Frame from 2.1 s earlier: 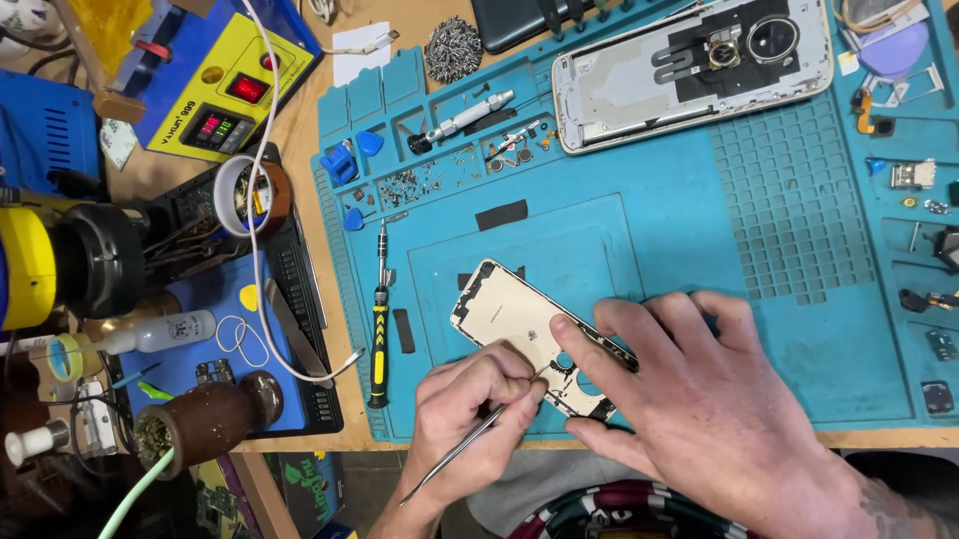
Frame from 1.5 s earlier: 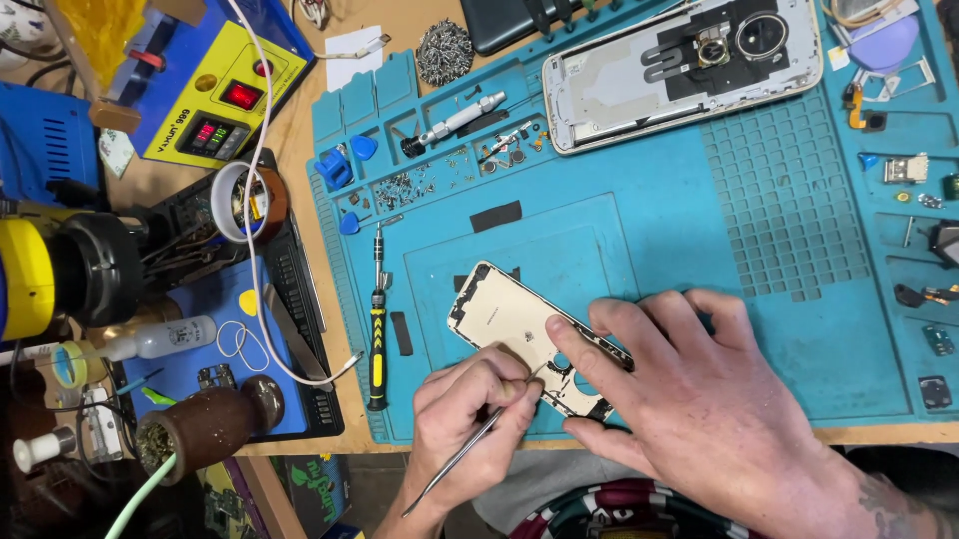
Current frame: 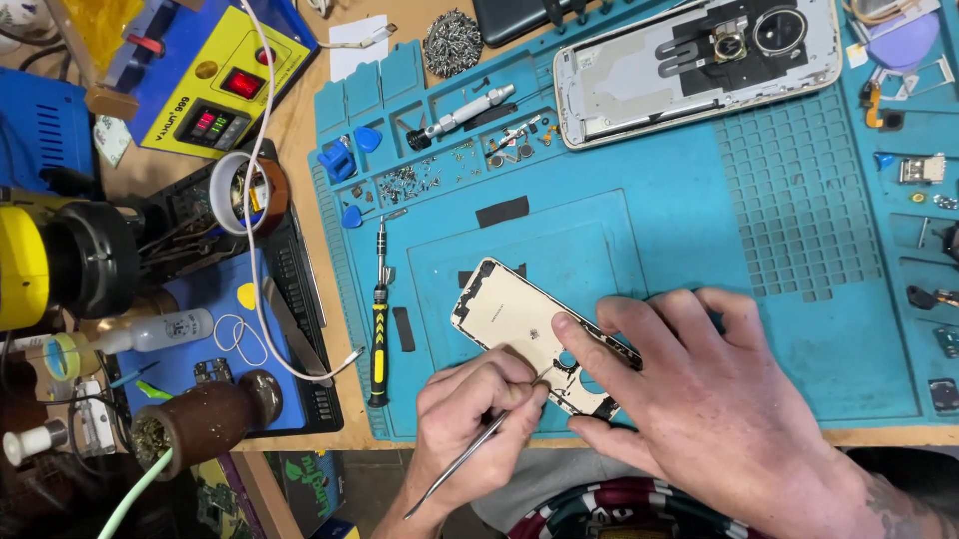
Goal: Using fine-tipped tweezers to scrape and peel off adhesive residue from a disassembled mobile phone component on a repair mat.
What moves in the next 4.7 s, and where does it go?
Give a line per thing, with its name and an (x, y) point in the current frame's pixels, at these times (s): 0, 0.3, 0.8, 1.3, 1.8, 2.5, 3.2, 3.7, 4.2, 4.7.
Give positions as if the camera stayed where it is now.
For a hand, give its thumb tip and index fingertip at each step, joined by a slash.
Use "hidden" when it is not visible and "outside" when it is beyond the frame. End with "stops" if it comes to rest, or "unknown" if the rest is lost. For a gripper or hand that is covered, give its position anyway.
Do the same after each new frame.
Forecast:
cream phone back cover: (544, 341) (542, 343) (526, 366) (526, 363) (480, 374) (468, 369) stops
thin metal scraping tool: (470, 448) (466, 447) (456, 451) (463, 447) (413, 480) (434, 439) (424, 430) stops
left hand: (545, 386)/(508, 416) (542, 389)/(504, 418) (530, 390)/(496, 416) (534, 381)/(491, 411) (463, 439)/(452, 424) (448, 457)/(447, 415) (418, 436)/(437, 407) (418, 435)/(440, 408) (423, 428)/(438, 400) (417, 427)/(435, 398)
right hand: (578, 421)/(570, 326) (577, 423)/(569, 327) (602, 399)/(563, 348) (597, 403)/(564, 344) (555, 403)/(530, 376) (502, 359)/(521, 384) (522, 351)/(513, 373) (511, 378)/(505, 368) (523, 351)/(516, 373) (529, 353)/(522, 372)

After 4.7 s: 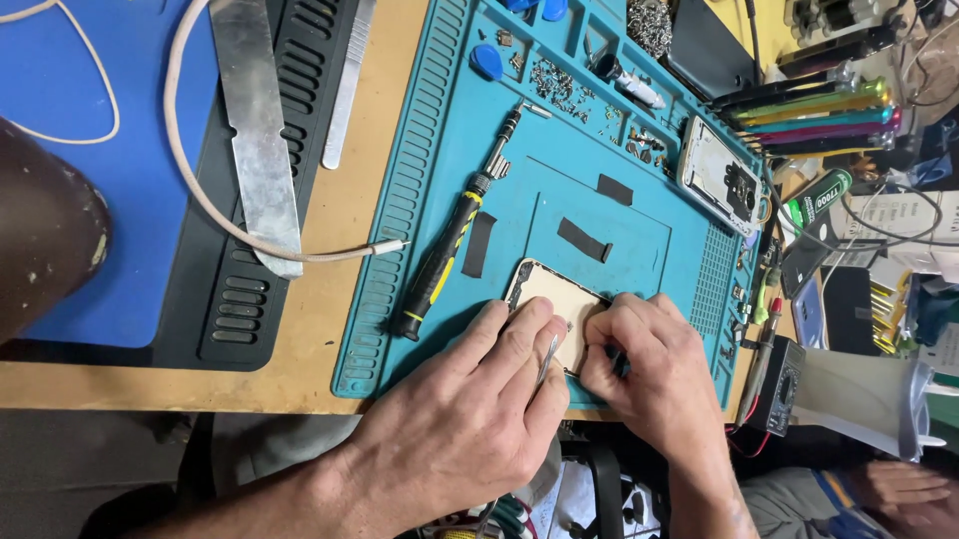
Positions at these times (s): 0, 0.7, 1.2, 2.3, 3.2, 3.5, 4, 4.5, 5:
right hand: (596, 329)/(602, 345) (599, 333)/(606, 350) (607, 334)/(611, 358) (620, 348)/(622, 343) (595, 340)/(598, 342) (598, 345)/(603, 348) (608, 350)/(611, 353) (624, 350)/(626, 360) (619, 359)/(613, 334)

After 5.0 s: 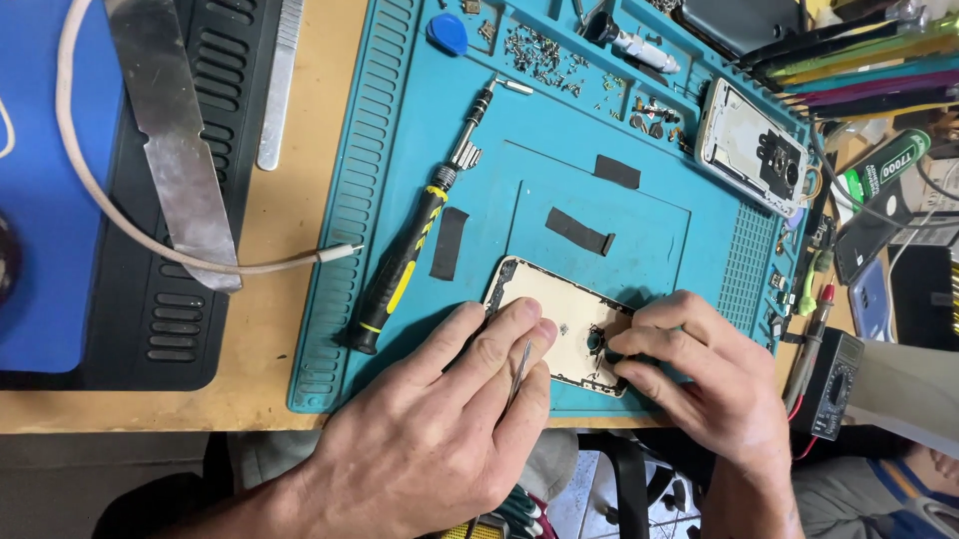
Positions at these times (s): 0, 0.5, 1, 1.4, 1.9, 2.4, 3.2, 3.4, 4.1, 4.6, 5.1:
cream phone back cover: (563, 326) (561, 323) (565, 325) (566, 327) (569, 329) (571, 330) (573, 327) (577, 329) (578, 327) (585, 334) (599, 351)
thin metal scraping tool: (512, 395) (513, 392) (513, 395) (515, 397) (516, 395) (518, 395) (522, 397) (522, 397) (521, 399) (518, 416) (516, 456)
left hand: (540, 400)/(540, 358) (543, 400)/(540, 358) (544, 398)/(540, 362) (547, 396)/(543, 360) (548, 392)/(547, 360) (553, 388)/(551, 356) (571, 391)/(558, 355) (580, 394)/(560, 356) (579, 390)/(560, 358) (594, 433)/(569, 369) (594, 440)/(574, 384)
right hand: (621, 370)/(614, 341) (595, 357)/(594, 342) (622, 371)/(609, 365) (628, 358)/(599, 348) (618, 350)/(595, 344) (607, 350)/(601, 351) (645, 347)/(639, 363) (640, 359)/(624, 347) (639, 365)/(600, 360) (645, 379)/(611, 358) (654, 370)/(611, 349)

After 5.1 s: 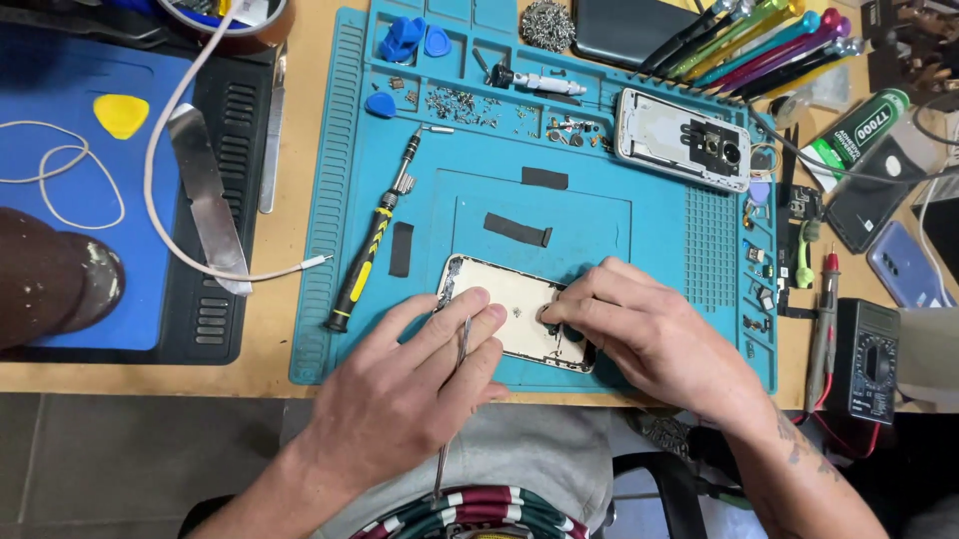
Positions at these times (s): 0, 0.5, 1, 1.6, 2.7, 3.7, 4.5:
cream phone back cover: (520, 313) (530, 309) (544, 266) (530, 271) (543, 290) (538, 284) (537, 285)
thin metal scraping tool: (453, 398) (440, 462) (477, 416) (516, 295) (508, 300) (494, 330) (491, 334)
left hand: (520, 384)/(496, 338) (495, 499)/(525, 340) (546, 376)/(548, 359) (588, 308)/(575, 314) (544, 280)/(538, 282) (546, 286)/(533, 296) (507, 282)/(528, 293)
right hand: (574, 325)/(540, 314) (562, 368)/(579, 296) (549, 412)/(563, 324) (520, 384)/(544, 343) (587, 314)/(579, 273) (572, 316)/(571, 276) (569, 316)/(569, 279)

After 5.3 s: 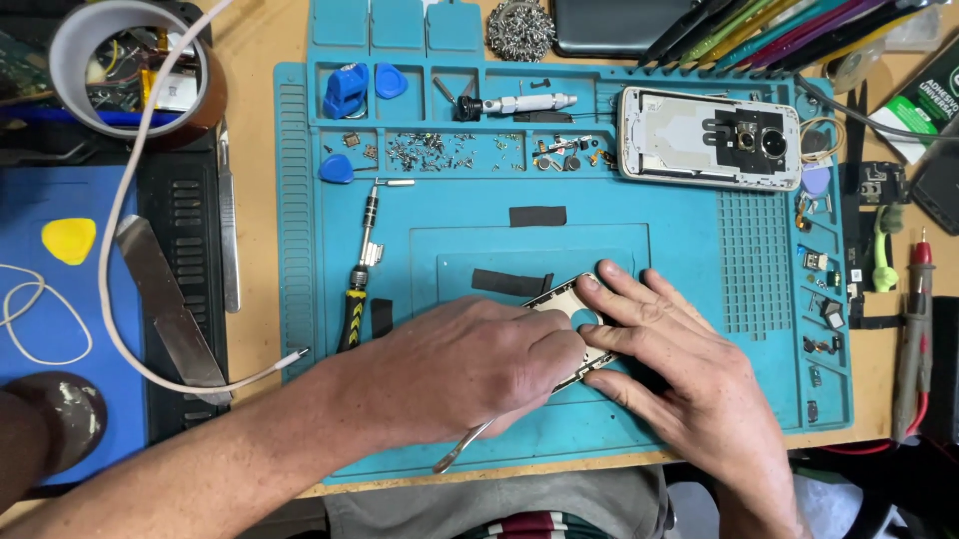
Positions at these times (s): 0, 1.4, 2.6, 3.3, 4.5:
thin metal scraping tool: (490, 422) (490, 428) (495, 434) (477, 440) (480, 428)
left hand: (538, 356)/(528, 376) (497, 359)/(518, 380) (525, 350)/(529, 379) (517, 365)/(503, 386) (502, 377)/(492, 386)
right hand: (588, 384)/(582, 336) (586, 381)/(578, 335) (587, 379)/(581, 334) (575, 342)/(577, 324) (554, 326)/(595, 346)

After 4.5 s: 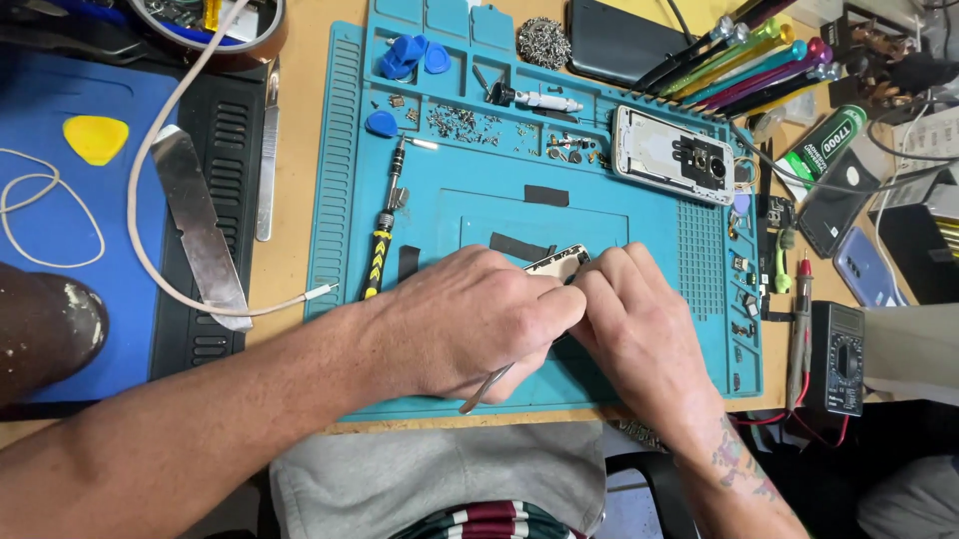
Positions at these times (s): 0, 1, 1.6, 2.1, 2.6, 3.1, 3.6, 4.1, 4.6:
cream phone back cover: (542, 307) (524, 311) hidden hidden (539, 321) (560, 312) (613, 297) (596, 302) (586, 304)
thin metal scraping tool: (505, 368) (511, 340) (531, 352) (540, 360) (505, 362) (497, 357) (615, 382) (609, 362) (611, 352)
left hand: (524, 326)/(523, 327) (510, 299)/(514, 296) (497, 330)/(510, 314) (498, 321)/(521, 317) (491, 312)/(517, 305) (531, 295)/(537, 318) (623, 338)/(621, 355) (614, 316)/(616, 334) (617, 314)/(617, 331)
right hand: (562, 291)/(596, 308) (572, 285)/(567, 298) (566, 308)/(585, 312) (577, 316)/(565, 274) (592, 291)/(593, 305) (672, 297)/(677, 336) (679, 281)/(693, 320) (592, 368)/(602, 299) (583, 367)/(594, 300)

